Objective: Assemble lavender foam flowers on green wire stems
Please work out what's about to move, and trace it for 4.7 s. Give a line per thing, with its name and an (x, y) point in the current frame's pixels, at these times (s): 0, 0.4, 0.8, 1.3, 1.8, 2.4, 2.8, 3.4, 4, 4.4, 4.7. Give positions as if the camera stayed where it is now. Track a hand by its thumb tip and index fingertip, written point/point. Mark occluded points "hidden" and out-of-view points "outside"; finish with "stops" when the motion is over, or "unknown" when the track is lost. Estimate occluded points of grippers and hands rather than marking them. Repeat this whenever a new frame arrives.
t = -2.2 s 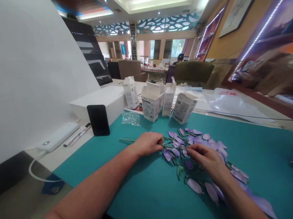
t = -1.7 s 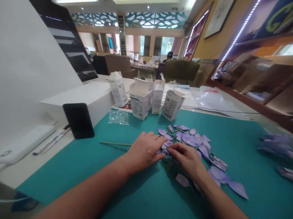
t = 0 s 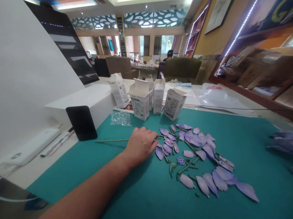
green stem with leaves: (130, 140) (132, 141) (134, 145) (135, 145) (136, 142) (134, 141) (133, 141) (135, 140) (132, 145) (133, 151) (134, 150)
left hand: (158, 142)/(156, 140) (161, 147)/(161, 134) (167, 154)/(167, 137) (167, 153)/(165, 143) (162, 145)/(159, 149) (160, 144)/(158, 145) (159, 143)/(157, 145) (160, 144)/(156, 145) (158, 150)/(159, 145) (160, 162)/(159, 152) (164, 142)/(167, 139)

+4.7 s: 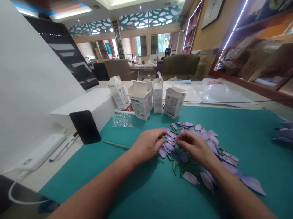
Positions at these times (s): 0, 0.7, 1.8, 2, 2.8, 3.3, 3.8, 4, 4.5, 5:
small lavender bud piece: hidden (168, 135) (173, 140) (174, 142) (174, 143) (175, 142) (171, 141) (170, 140) (171, 140) (173, 140)
small lavender bud piece: (177, 141) hidden (181, 136) (182, 136) (186, 136) (182, 135) (174, 140) stops
left hand: (165, 140)/(168, 137) (167, 135)/(168, 132) (172, 140)/(173, 139) (172, 140)/(173, 141) (173, 142)/(175, 141) (173, 142)/(175, 142) (174, 144)/(176, 143) (174, 142)/(176, 142) (176, 143)/(175, 140) (174, 141)/(174, 139)
right hand: (176, 141)/(177, 141) (173, 144)/(169, 143) (182, 135)/(177, 133) (181, 136)/(180, 134) (183, 133)/(180, 130) (180, 135)/(181, 135) (176, 143)/(175, 143) (176, 143)/(171, 142) (174, 143)/(173, 141) (173, 142)/(174, 138)

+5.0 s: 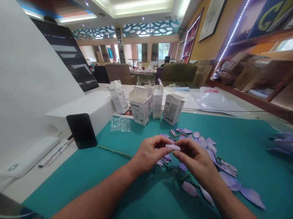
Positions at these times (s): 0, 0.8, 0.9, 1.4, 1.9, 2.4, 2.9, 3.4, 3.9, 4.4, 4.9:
green stem with leaves: (135, 158) (135, 158) (135, 158) (135, 158) (135, 158) (135, 158) (135, 158) (132, 158) (132, 159) (141, 145) (162, 138)
small lavender bud piece: (173, 148) (174, 150) (174, 151) (175, 152) (176, 149) (174, 154) (175, 155) (177, 154) (182, 148) (193, 141) (201, 142)
small lavender bud piece: (174, 147) (174, 148) (174, 148) (175, 150) (177, 148) (174, 153) (175, 154) (178, 153) (183, 147) (194, 140) (201, 140)
left hand: (174, 150)/(174, 147) (173, 153)/(174, 148) (173, 153)/(174, 148) (174, 154)/(173, 154) (170, 149)/(171, 148) (159, 182)/(161, 164) (152, 152)/(154, 148) (139, 155)/(142, 153) (138, 164)/(139, 159) (154, 152)/(152, 146) (183, 143)/(175, 139)
right hand: (173, 151)/(174, 146) (173, 153)/(172, 147) (174, 153)/(172, 148) (173, 153)/(173, 153) (174, 149)/(173, 148) (172, 156)/(171, 152) (173, 155)/(172, 152) (175, 155)/(174, 153) (179, 149)/(178, 146) (189, 143)/(188, 141) (204, 142)/(201, 138)

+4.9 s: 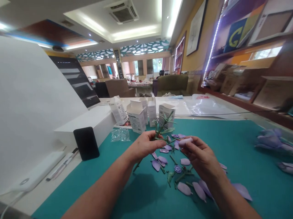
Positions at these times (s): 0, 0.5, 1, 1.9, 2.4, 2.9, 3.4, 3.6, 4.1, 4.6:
green stem with leaves: (152, 141) (157, 142) (157, 144) (159, 145) (159, 146) (161, 149) (161, 147) (160, 147) (159, 145) (147, 149)
small lavender bud piece: (185, 142) (183, 145) (179, 147) (178, 150) (179, 149) (181, 152) (181, 150) (181, 151) (178, 147) (161, 133)
small lavender bud piece: (185, 141) (183, 144) (179, 146) (178, 149) (179, 148) (181, 151) (181, 149) (181, 149) (178, 146) (161, 131)
left hand: (168, 144)/(164, 142) (171, 147)/(168, 148) (172, 147)/(167, 150) (169, 148)/(166, 153) (170, 149)/(167, 152) (173, 152)/(168, 155) (172, 150)/(166, 152) (172, 150)/(168, 154) (170, 149)/(167, 152) (157, 138)/(151, 140)
right hand: (187, 142)/(186, 139) (183, 147)/(183, 143) (179, 149)/(179, 145) (176, 151)/(175, 149) (176, 151)/(174, 148) (175, 150)/(177, 158) (174, 153)/(175, 152) (175, 150)/(176, 155) (182, 145)/(177, 144) (199, 152)/(196, 153)

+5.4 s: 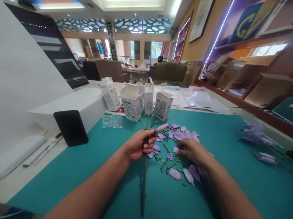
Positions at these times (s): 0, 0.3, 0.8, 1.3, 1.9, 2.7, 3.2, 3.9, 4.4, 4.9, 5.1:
green stem with leaves: (146, 148) (147, 150) (132, 140) (123, 133) (127, 133) (130, 133) (125, 132) (128, 134) (128, 133) (130, 131) (128, 128)
small lavender bud piece: (162, 128) (164, 130) (148, 117) (148, 120) (152, 123) (155, 126) (150, 120) (153, 125) (153, 124) (154, 120) (150, 115)
small lavender bud piece: (162, 127) (164, 129) (148, 116) (148, 119) (152, 122) (155, 124) (150, 118) (153, 124) (153, 123) (154, 119) (150, 114)
lavender foam petal: (177, 150) (177, 151) (170, 134) (157, 134) (155, 133) (155, 134) (155, 131) (155, 134) (154, 133) (155, 128) (151, 122)
left hand: (155, 130)/(154, 138) (157, 132)/(156, 141) (141, 121)/(138, 130) (135, 125)/(136, 130) (139, 126)/(139, 131) (141, 128)/(138, 137) (137, 124)/(137, 135) (139, 128)/(139, 140) (140, 128)/(139, 140) (143, 124)/(142, 132) (140, 121)/(139, 125)
right hand: (179, 150)/(177, 149) (178, 151)/(178, 151) (169, 135)/(169, 138) (160, 142)/(153, 140) (160, 139)/(153, 139) (159, 137)/(152, 138) (159, 135)/(153, 135) (161, 140)/(154, 140) (160, 137)/(152, 137) (168, 131)/(161, 125) (179, 125)/(175, 125)

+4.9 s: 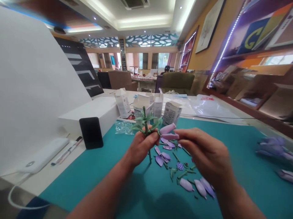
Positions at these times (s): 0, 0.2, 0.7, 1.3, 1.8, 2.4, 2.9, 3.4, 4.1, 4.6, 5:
green stem with leaves: (147, 137) (146, 135) (147, 136) (148, 137) (150, 141) (147, 146) (152, 149) (155, 150) (156, 151) (156, 151) (149, 146)
small lavender bud piece: (168, 129) (165, 124) (163, 123) (163, 123) (167, 126) (157, 123) (159, 127) (163, 130) (164, 133) (165, 133) (160, 127)
small lavender bud piece: (168, 128) (164, 123) (163, 122) (162, 121) (166, 125) (157, 122) (159, 126) (162, 129) (163, 132) (165, 132) (159, 126)
lavender foam petal: (170, 136) (166, 130) (162, 127) (161, 126) (165, 130) (152, 127) (154, 130) (155, 135) (156, 137) (158, 138) (152, 133)
lavender foam petal: (186, 184) (186, 184) (186, 184) (186, 184) (184, 184) (180, 184) hidden (188, 120) (189, 122) (184, 128) (172, 130)
left hand: (159, 132)/(157, 138) (156, 129)/(154, 132) (156, 128)/(152, 133) (157, 129)/(152, 134) (159, 132)/(155, 136) (150, 131)/(151, 139) (153, 132)/(154, 139) (157, 135)/(157, 142) (160, 137)/(157, 146) (161, 137)/(154, 149) (154, 135)/(149, 146)
right hand: (182, 139)/(175, 133) (190, 135)/(187, 134) (168, 159)/(164, 159) (195, 151)/(191, 152) (188, 182)/(188, 184) (187, 182)/(182, 182) (179, 136)/(175, 137) (176, 139)/(167, 139) (176, 140)/(168, 143) (174, 141)/(168, 145) (197, 131)/(191, 129)

